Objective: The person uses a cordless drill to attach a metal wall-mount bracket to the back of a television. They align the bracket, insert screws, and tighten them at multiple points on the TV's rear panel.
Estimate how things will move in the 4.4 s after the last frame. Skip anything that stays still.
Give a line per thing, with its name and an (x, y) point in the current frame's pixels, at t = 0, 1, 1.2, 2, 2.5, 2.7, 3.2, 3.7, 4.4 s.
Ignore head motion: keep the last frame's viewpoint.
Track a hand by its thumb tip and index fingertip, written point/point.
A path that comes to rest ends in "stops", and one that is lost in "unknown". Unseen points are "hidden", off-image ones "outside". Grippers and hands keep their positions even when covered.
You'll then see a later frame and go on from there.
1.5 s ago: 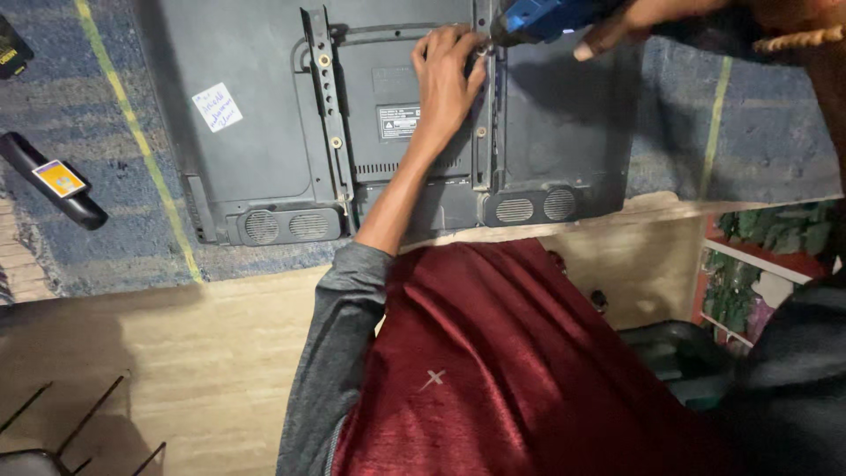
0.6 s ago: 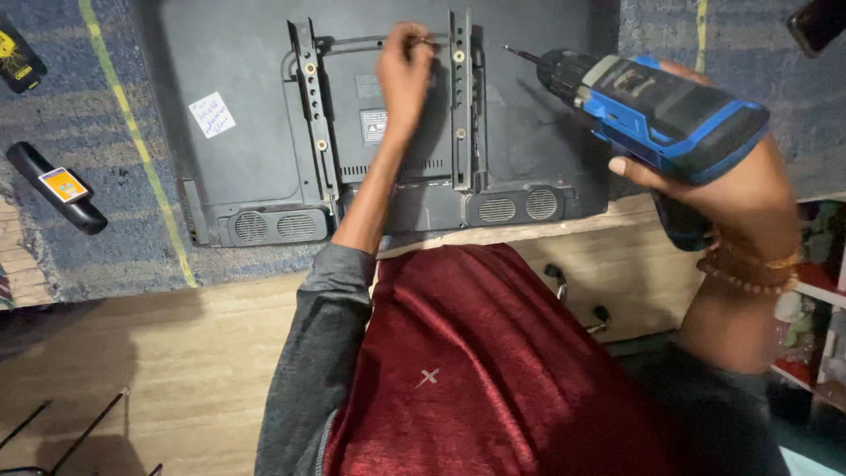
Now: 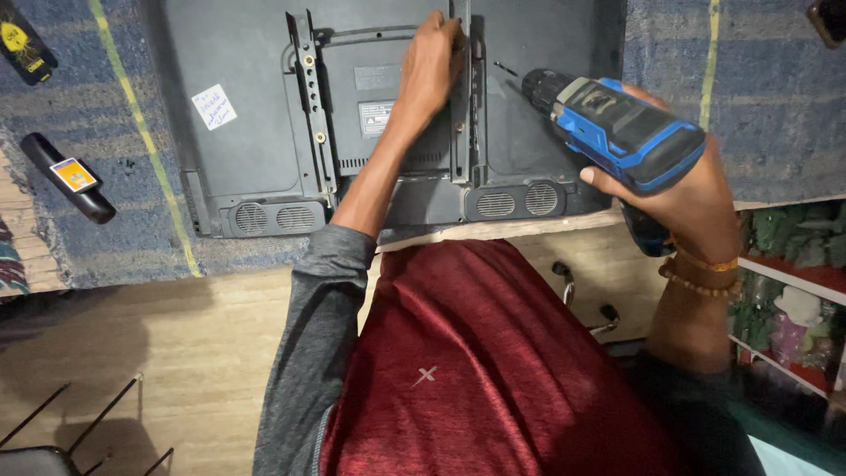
blue and black cordless drill: (619, 132) (616, 136) (618, 134) (605, 54) (622, 33) (623, 26) (606, 6) (581, 1) outside
perforated metal wall-mount bracket: (461, 95) (464, 87) (461, 88) (448, 80) (451, 52) (450, 50) (450, 46) (428, 50) (428, 50)
left hand: (452, 49)/(455, 34) outside (448, 1)/(431, 2) (402, 27)/(410, 37) (404, 33)/(415, 49) (406, 34)/(417, 49) (412, 34)/(424, 50) (420, 38)/(432, 53) (442, 86)/(452, 96)
right hand: (584, 178)/(615, 93) (583, 179)/(615, 96) (585, 178)/(620, 95) (575, 114)/(591, 23) (598, 89)/outside (599, 82)/outside (597, 65)/(606, 8) (584, 61)/(644, 4) (551, 50)/outside

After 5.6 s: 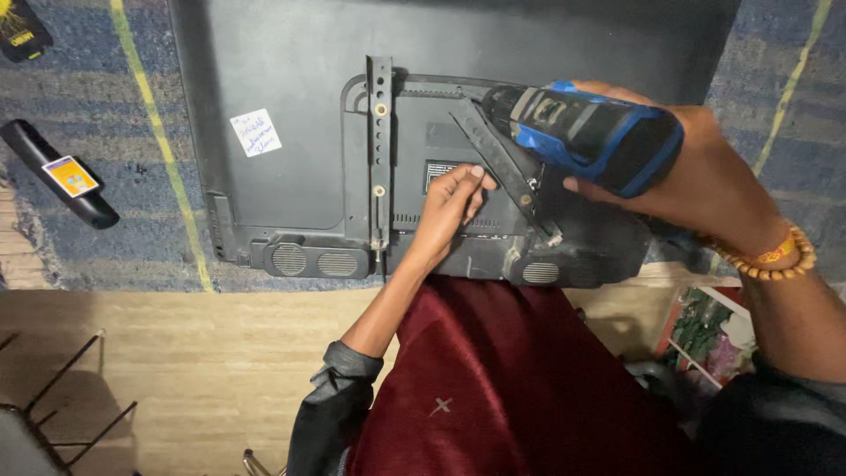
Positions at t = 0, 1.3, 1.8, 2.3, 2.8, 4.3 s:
blue and black cordless drill: (588, 135) (560, 58) (669, 185) (669, 252) (646, 313) (620, 205)
perforated metal wall-mount bracket: (505, 172) (505, 172) (505, 172) (505, 172) (496, 130) (488, 202)
left hand: (478, 172)/(492, 190) (470, 163)/(484, 184) (471, 169)/(482, 190) (490, 196)/(487, 199) (501, 204)/(507, 179) (478, 195)/(487, 212)
right hand: (573, 197)/(576, 100) (560, 133)/(554, 34) (620, 224)/(654, 133) (622, 280)/(666, 216) (610, 342)/(650, 271) (616, 260)/(615, 179)

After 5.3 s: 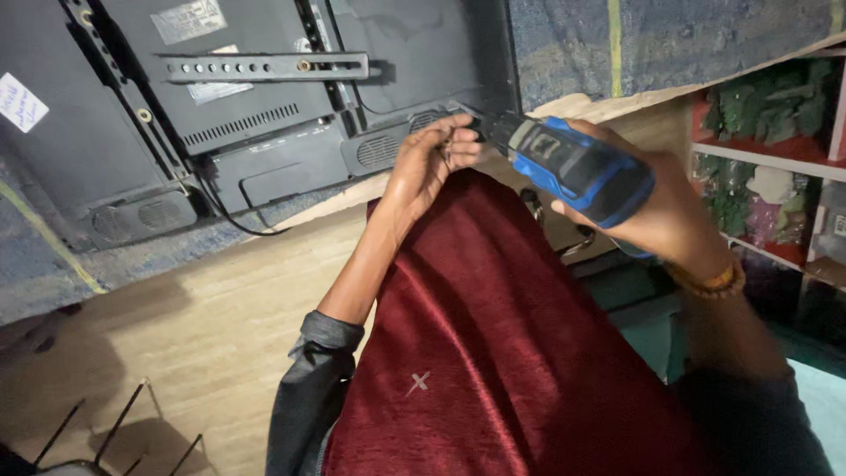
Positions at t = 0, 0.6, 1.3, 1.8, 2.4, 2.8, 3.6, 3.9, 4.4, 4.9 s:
blue and black cordless drill: (575, 167) (589, 162) (604, 158) (583, 79) (674, 127) (670, 125) (625, 116) (635, 66) (711, 142) (650, 172)
handful of small screws: hidden (460, 146) (468, 144) (464, 150) (471, 133) (490, 128) (508, 133) (509, 137) (522, 123) (519, 150)
left hand: (446, 130)/(467, 119) (460, 133)/(479, 116) (470, 132)/(488, 114) (464, 135)/(486, 126) (457, 98)/(488, 106) (494, 103)/(514, 105) (516, 112)/(537, 99) (517, 115)/(541, 108) (517, 83)/(542, 98) (529, 134)/(548, 132)
right hand: (560, 215)/(572, 124) (568, 207)/(582, 120) (579, 206)/(597, 121) (598, 124)/(553, 41) (638, 181)/(620, 84) (633, 190)/(668, 87) (611, 168)/(623, 77) (627, 134)/(618, 48) (670, 189)/(673, 123) (622, 219)/(648, 175)

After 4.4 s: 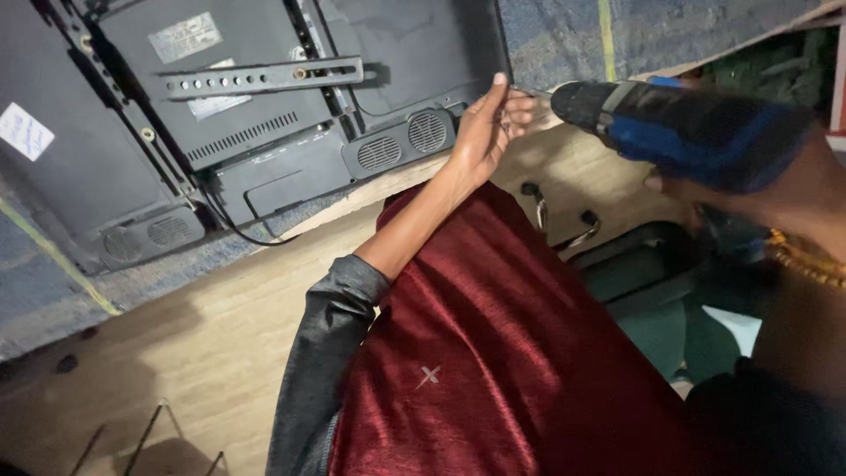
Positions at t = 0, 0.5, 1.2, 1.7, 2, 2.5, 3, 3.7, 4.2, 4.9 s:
blue and black cordless drill: (687, 132) (626, 166) (623, 166) (637, 116) (676, 148) (720, 168) (692, 158) (483, 179) (455, 188) (647, 8)
handful of small screws: (502, 122) (502, 148) (506, 151) (508, 152) (504, 146) hidden hidden (229, 213) (324, 220) (376, 184)
left hand: (494, 81)/(520, 95) (510, 132)/(529, 128) (511, 131)/(528, 122) (513, 133)/(532, 129) (502, 111)/(529, 122) (513, 116)/(507, 109) (496, 126)/(501, 116) (197, 205)/(217, 197) (302, 202)/(322, 204) (360, 157)/(385, 168)
right hand: (651, 181)/(649, 115) (606, 213)/(629, 168) (600, 214)/(623, 146) (626, 174)/(633, 104) (646, 212)/(655, 125) (669, 224)/(691, 152) (641, 213)/(663, 155) (447, 256)/(411, 180) (427, 257)/(399, 182) (603, 96)/(655, 20)

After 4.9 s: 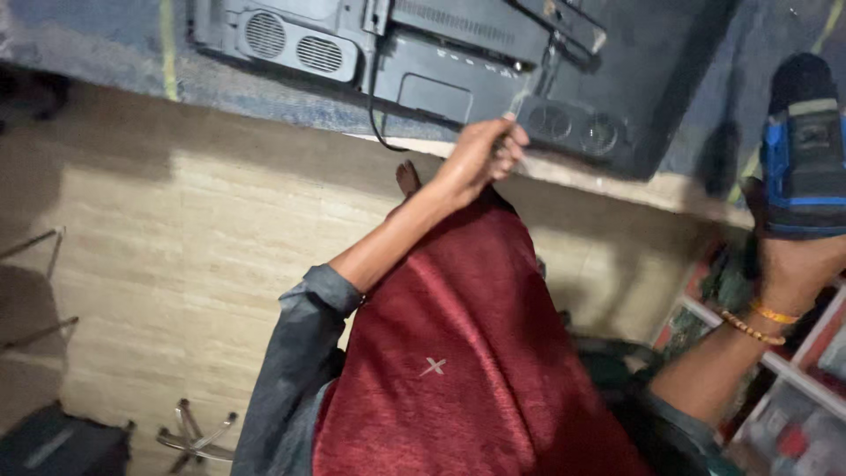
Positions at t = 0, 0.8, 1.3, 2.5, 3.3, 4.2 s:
blue and black cordless drill: (804, 159) (745, 110) (786, 132) stops
handful of small screws: (500, 149) (461, 104) (477, 46) (605, 24) hidden hidden
left hand: (506, 119)/(518, 142) (425, 79)/(471, 62) (402, 24)/outside (411, 38)/(426, 42) (449, 31)/(458, 38) (520, 163)/(535, 117)
right hand: (740, 198)/(825, 165) (752, 118)/(762, 82) (531, 48)/(511, 23) outside outside outside

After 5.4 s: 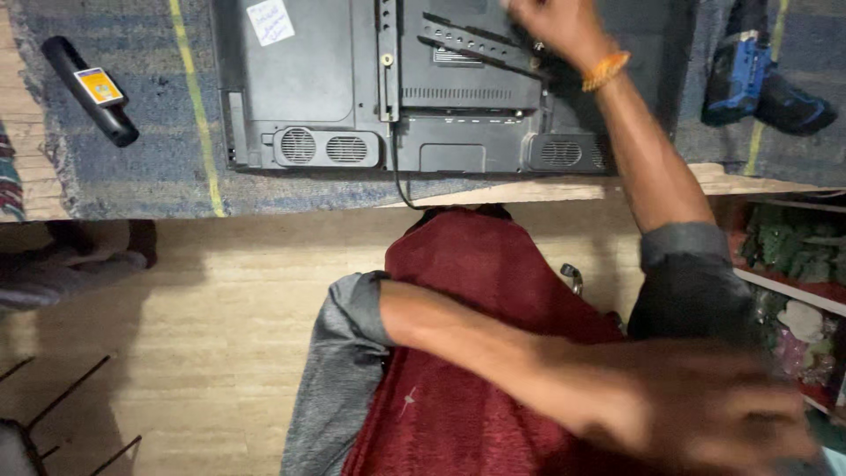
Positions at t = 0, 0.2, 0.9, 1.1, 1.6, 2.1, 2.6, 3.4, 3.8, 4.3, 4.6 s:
blue and black cordless drill: (747, 79) (747, 79) (747, 79) (747, 79) (694, 91) (716, 79) (563, 163) (501, 131) (415, 51) (536, 80) (695, 115)
left hand: outside/(784, 455) outside/(825, 474) (429, 115)/(424, 112) (439, 114)/(437, 103) (404, 109)/(405, 99) (396, 109)/(388, 92) (409, 117)/(419, 115) (426, 113)/(435, 111) (417, 119)/(428, 112) (398, 104)/(414, 98) (481, 89)/(491, 84)

